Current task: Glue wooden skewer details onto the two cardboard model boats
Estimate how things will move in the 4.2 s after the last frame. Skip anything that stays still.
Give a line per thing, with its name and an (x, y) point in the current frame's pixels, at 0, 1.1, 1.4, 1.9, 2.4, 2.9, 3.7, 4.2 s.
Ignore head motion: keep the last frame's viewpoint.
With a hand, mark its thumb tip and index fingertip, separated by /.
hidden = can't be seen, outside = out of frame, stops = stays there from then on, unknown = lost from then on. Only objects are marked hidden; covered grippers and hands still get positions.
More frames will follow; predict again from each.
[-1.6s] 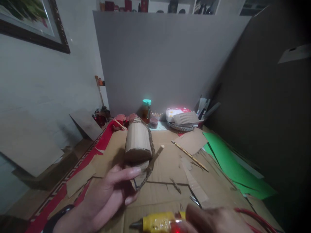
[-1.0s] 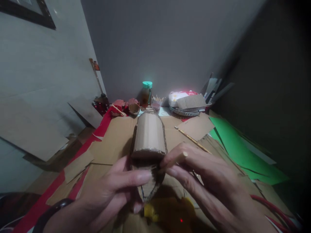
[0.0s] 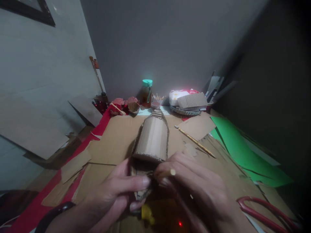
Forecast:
cardboard model boat: (151, 150) (151, 142) (149, 142) (149, 140) (149, 139) stops
left hand: (151, 180)/(154, 167) (142, 160)/(141, 158) (143, 154)/(142, 155) (139, 147)/(137, 138) (142, 149)/(146, 141) (145, 156)/(148, 146) (145, 160)/(143, 143) (144, 150)/(136, 136)
right hand: (167, 181)/(161, 195) (170, 128)/(169, 120) (163, 128)/(162, 134) (167, 128)/(167, 131) (159, 148)/(153, 150) (153, 152)/(149, 159) (153, 149)/(152, 157) (167, 153)/(160, 148)

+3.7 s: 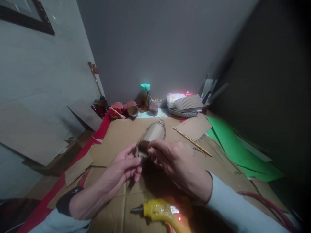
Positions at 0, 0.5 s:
left hand: (146, 161)/(143, 145) (144, 152)/(136, 138)
right hand: (153, 150)/(152, 158) (165, 153)/(159, 149)

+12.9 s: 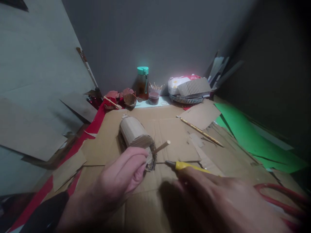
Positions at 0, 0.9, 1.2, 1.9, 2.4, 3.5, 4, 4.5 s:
left hand: (142, 165)/(150, 164) (146, 175)/(154, 175) (145, 177)/(158, 170) (144, 173)/(147, 175) (146, 174)/(146, 182) (139, 156)/(137, 147) (147, 165)/(142, 148) (142, 162)/(142, 152)

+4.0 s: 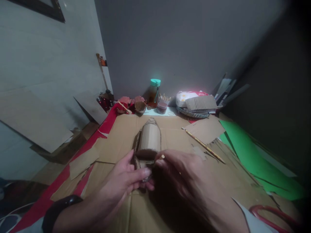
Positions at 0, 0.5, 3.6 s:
cardboard model boat: (148, 146) (149, 148) (154, 141)
left hand: (155, 168)/(149, 153) (151, 164)/(150, 156) (147, 154)/(137, 141)
right hand: (160, 160)/(162, 174) (158, 174)/(157, 180) (198, 104)/(200, 102)

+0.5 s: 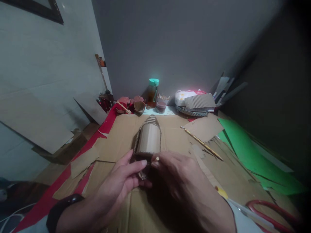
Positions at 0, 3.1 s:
cardboard model boat: (148, 146) (153, 140)
left hand: (150, 162)/(149, 154) (146, 153)/(136, 141)
right hand: (157, 171)/(156, 177) (197, 103)/(198, 101)

